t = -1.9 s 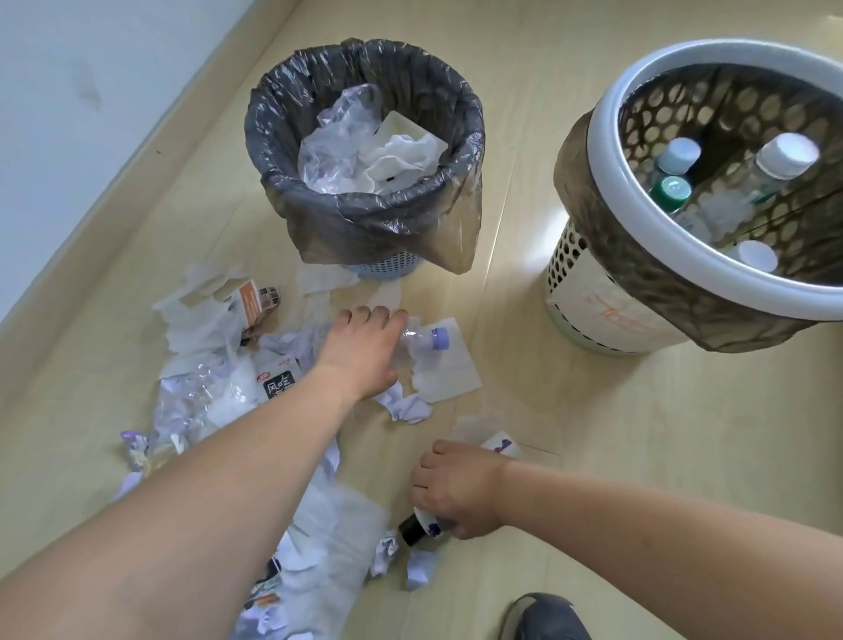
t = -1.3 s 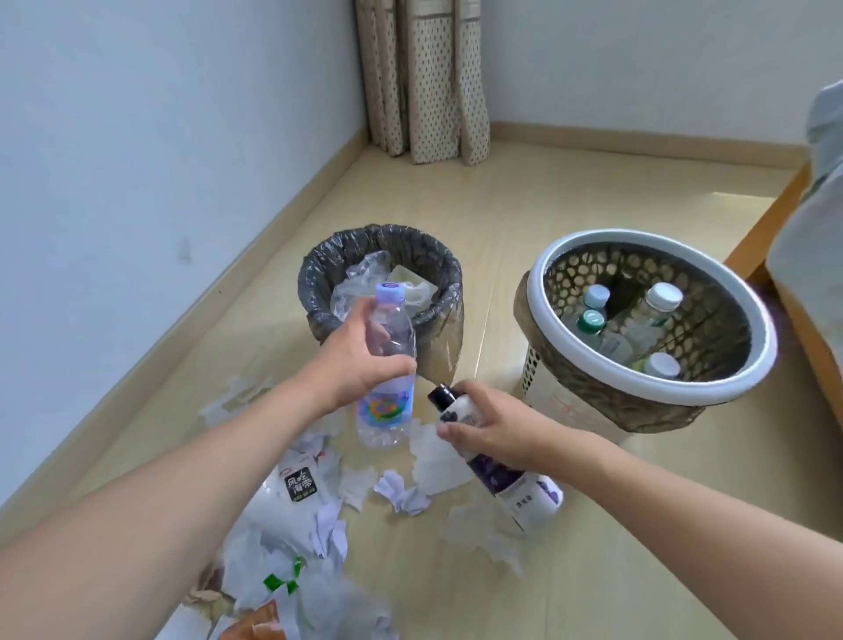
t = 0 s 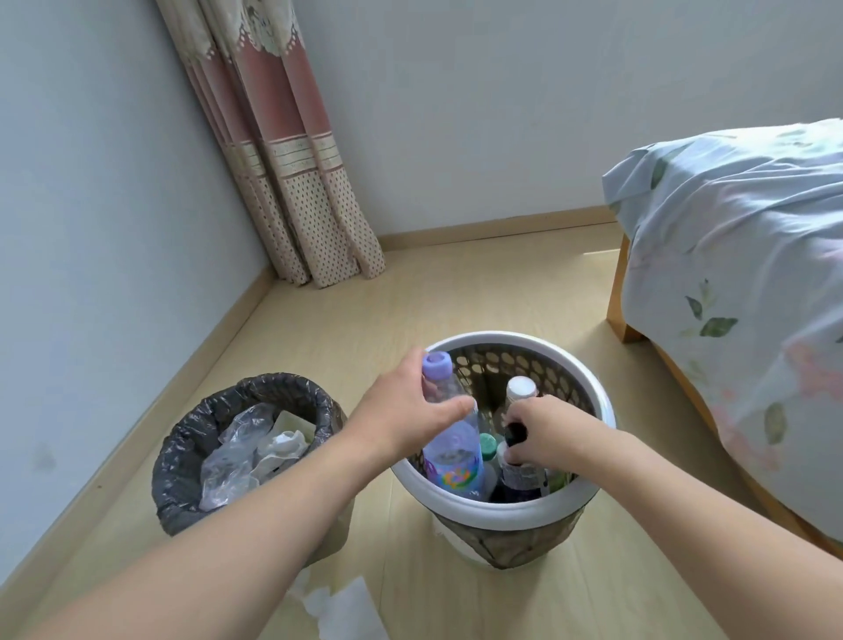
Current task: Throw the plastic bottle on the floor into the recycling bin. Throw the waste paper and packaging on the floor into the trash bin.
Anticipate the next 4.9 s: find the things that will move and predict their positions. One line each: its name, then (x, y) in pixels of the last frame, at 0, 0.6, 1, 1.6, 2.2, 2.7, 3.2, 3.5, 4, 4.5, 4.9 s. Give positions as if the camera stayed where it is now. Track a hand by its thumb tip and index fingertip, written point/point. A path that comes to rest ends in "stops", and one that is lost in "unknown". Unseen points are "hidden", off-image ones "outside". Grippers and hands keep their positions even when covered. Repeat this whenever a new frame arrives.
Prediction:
clear bottle with purple cap: (450, 433) (477, 482) (472, 493) hidden hidden (439, 471) stops
white and purple bottle with black cap: (520, 472) (522, 491) (520, 494) hidden hidden hidden hidden hidden hidden hidden hidden
crumpled lavender paper: outside outside outside outside outside outside (107, 479) hidden hidden hidden hidden
torn white paper sheet: (350, 612) (350, 612) (350, 612) (350, 612) (353, 638) (335, 636) (247, 417) (260, 443) stops
left hand: (477, 398)/(447, 372) (455, 463)/(439, 456) (461, 474)/(433, 469) (195, 489)/(211, 474) outside outside (161, 471)/(159, 480) (143, 542)/(162, 536) outside outside outside
right hand: (501, 452)/(508, 436) (518, 471)/(511, 456) (521, 454)/(517, 453) (268, 487)/(252, 485) outside/(358, 601) (345, 613)/(342, 634) (218, 421)/(228, 436) (236, 452)/(245, 443) (337, 637)/(335, 620) outside outside

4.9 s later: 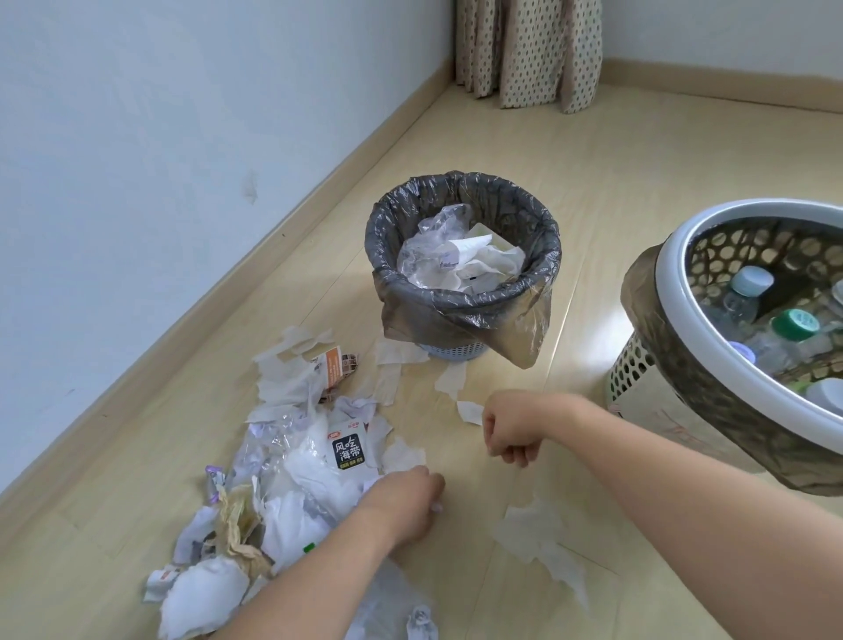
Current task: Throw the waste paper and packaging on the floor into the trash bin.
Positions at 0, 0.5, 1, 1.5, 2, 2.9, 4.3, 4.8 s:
folded lavender paper scrap: (436, 507) (415, 218) hidden hidden hidden hidden hidden hidden
thin translucent tissue piece: (527, 530) (527, 530) (527, 530) (516, 470) (564, 437) (542, 394) hidden hidden
narrow translucent tissue scrap: (564, 570) (564, 570) (564, 570) (564, 570) (560, 595) hidden hidden hidden
ragged white tissue scrap: (402, 457) (402, 457) (402, 457) (402, 457) (402, 457) (402, 457) (384, 423) (383, 436)
small white paper scrap: (470, 413) (470, 413) (470, 413) (470, 413) (470, 413) (470, 413) (461, 405) (468, 435)
left hand: (426, 493)/(426, 495) (418, 235)/(411, 219) (403, 418)/(412, 416) (440, 449)/(449, 440) (542, 565)/(545, 562) (500, 570)/(509, 543) (390, 451)/(405, 439) (383, 417)/(390, 417)
right hand: (498, 449)/(495, 448) (469, 234)/(461, 243) (502, 443)/(503, 425) (534, 465)/(536, 459) (581, 445)/(584, 454) (567, 393)/(569, 398) (474, 411)/(473, 405) (477, 436)/(481, 446)

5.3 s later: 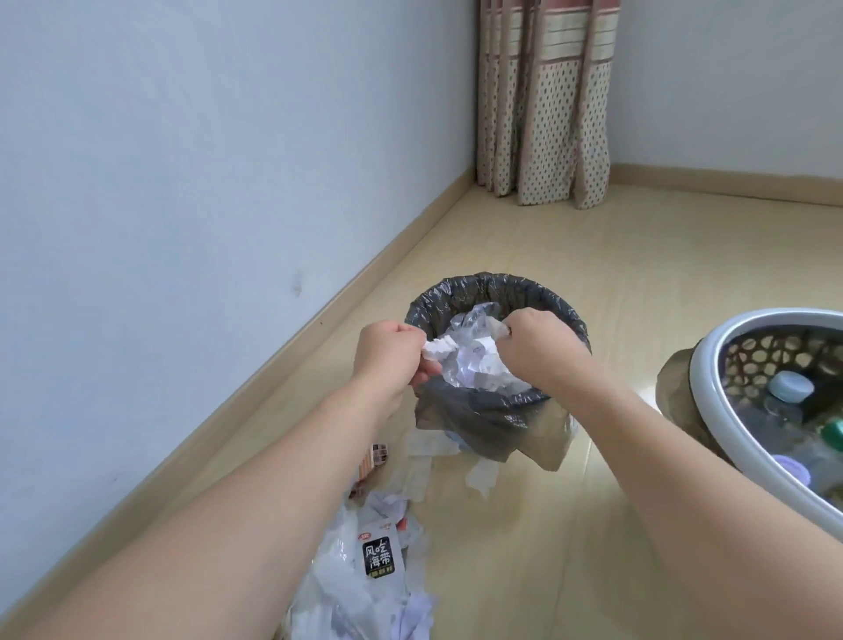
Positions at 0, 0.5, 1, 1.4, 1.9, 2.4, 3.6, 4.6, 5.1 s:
small thin tissue scrap: (482, 476) (482, 476) (465, 499) (485, 532) (494, 319) hidden hidden hidden hidden
flat white tissue piece: (432, 442) (432, 442) (444, 459) (436, 496) (432, 320) hidden hidden hidden hidden
small purple candy wrapper: (242, 579) (242, 579) (242, 579) (242, 579) (242, 579) (242, 579) (238, 569) (200, 518) (239, 446)
crumpled brown paper: (263, 631) (263, 631) (263, 631) (263, 631) (263, 631) (263, 631) outside (255, 585) (284, 477)
left hand: (417, 338)/(423, 338) (377, 406)/(395, 405) (432, 466)/(430, 452) (429, 493)/(432, 510) (426, 313)/(434, 323) (373, 351)/(385, 347) (225, 573)/(230, 566) (201, 505)/(200, 521) (219, 451)/(226, 456)
right hand: (511, 339)/(514, 352) (487, 515)/(481, 509) (484, 497)/(483, 491) (496, 529)/(503, 534) (518, 332)/(516, 343) (467, 344)/(456, 329) (241, 600)/(267, 606) (227, 520)/(248, 531) (282, 420)/(281, 424)

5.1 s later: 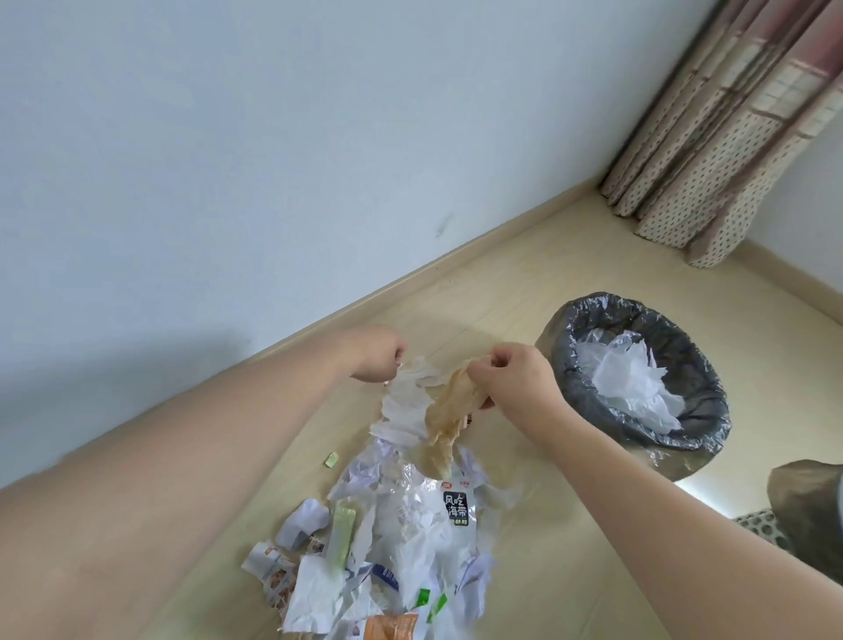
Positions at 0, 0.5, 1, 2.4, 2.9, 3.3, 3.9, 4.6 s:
small purple candy wrapper: (399, 366) (588, 285) hidden hidden hidden hidden hidden hidden
crumpled brown paper: (448, 416) (623, 320) (640, 381) (599, 345) stops
white wrapper with red print: (270, 571) hidden hidden (286, 592) (250, 552) (585, 353) (644, 384) (644, 384)
white paper napkin: (314, 594) hidden hidden (306, 565) (412, 477) (670, 359) hidden hidden
orange and white snack package: (390, 627) (390, 627) (390, 627) (390, 627) (390, 627) (390, 627) (381, 638) outside
left hand: (381, 362)/(388, 370) (586, 288)/(580, 289) (604, 333)/(607, 315) (257, 571)/(260, 549) (241, 518)/(216, 536) (566, 362)/(546, 373) (577, 363)/(568, 356) outside
right hand: (483, 370)/(491, 376) (680, 280)/(676, 263) (678, 339)/(680, 312) (325, 567)/(327, 582) (423, 474)/(412, 479) (700, 361)/(658, 344) (710, 363)/(684, 326) outside/(374, 596)

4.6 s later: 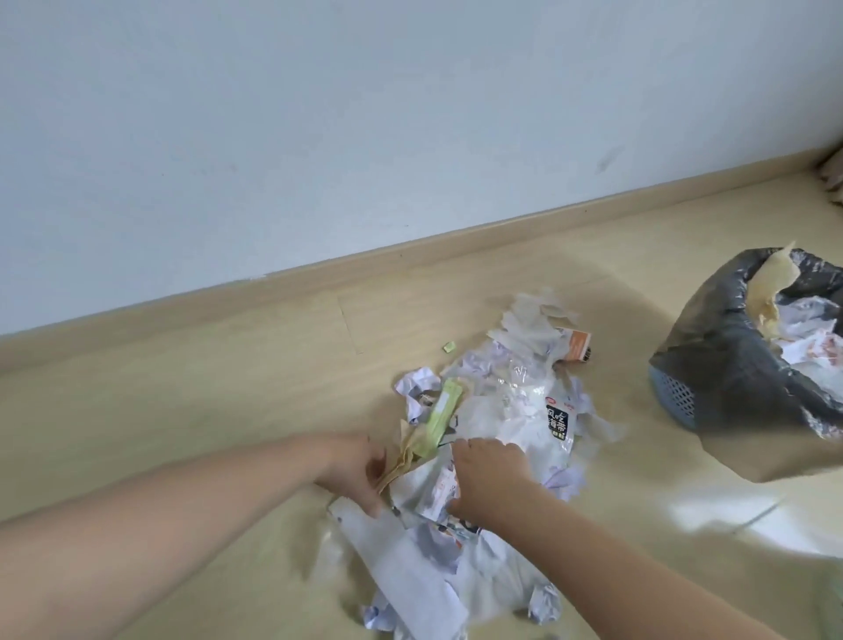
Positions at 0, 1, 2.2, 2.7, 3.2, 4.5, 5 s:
long white paper strip: (399, 567) (391, 544) outside (781, 368) (733, 360) hidden hidden
orange and white snack package: (448, 499) (455, 472) outside outside hidden hidden hidden
clear plastic film scrap: (329, 554) (329, 554) hidden hidden hidden (278, 631) (299, 601)
left hand: (379, 515)/(369, 479) (345, 475)/(349, 481) (834, 218)/outside (789, 340)/(790, 339) (721, 375)/(720, 354) (270, 630)/(273, 550) (296, 591)/(301, 583)
right hand: (452, 488)/(461, 455) (473, 442)/(462, 441) outside outside (810, 371)/(799, 370) (359, 582)/(352, 548) (375, 598)/(365, 615)

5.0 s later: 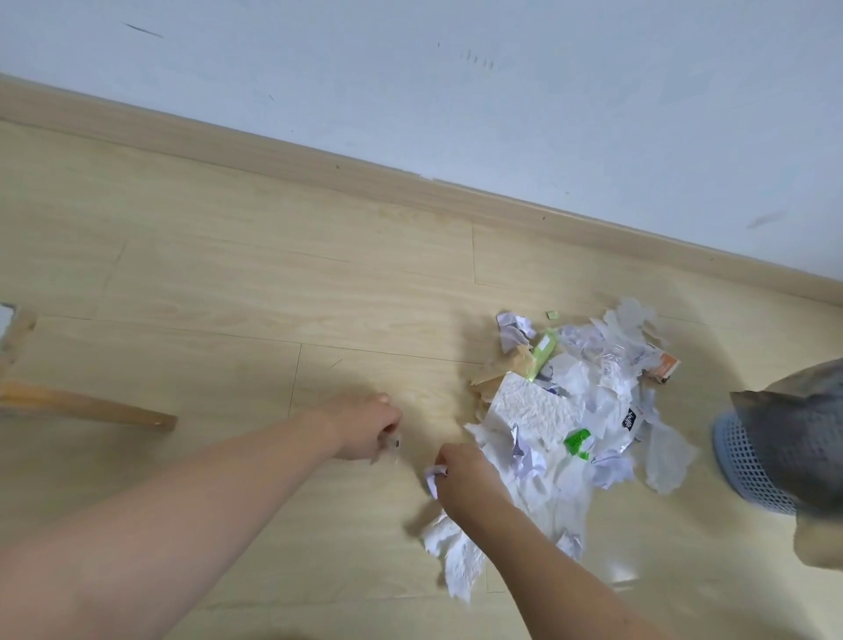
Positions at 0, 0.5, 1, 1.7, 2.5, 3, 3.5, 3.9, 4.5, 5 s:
clear plastic film scrap: (387, 445) (577, 385) outside hidden hidden hidden hidden hidden hidden hidden
small crumpled lavender paper: (435, 479) (542, 387) outside hidden hidden hidden hidden hidden hidden hidden
wrinkled white tissue: (456, 554) (456, 554) hidden hidden (450, 537) (449, 465) (615, 403) outside outside outside
crumpled gray-white paper ball: (569, 545) (569, 545) hidden hidden (567, 546) (573, 534) (748, 451) outside hidden hidden
left hand: (379, 439)/(384, 435) (476, 341)/(478, 357) (833, 286)/(824, 292) outside (459, 497)/(473, 498) (462, 434)/(472, 442) (644, 381)/(637, 383) outside outside (698, 373)/(689, 379)
right hand: (447, 473)/(440, 480) (567, 398)/(564, 394) outside outside (575, 546)/(578, 537) (593, 559)/(576, 532) (755, 447)/(745, 450) outside outside (788, 403)/(777, 402)

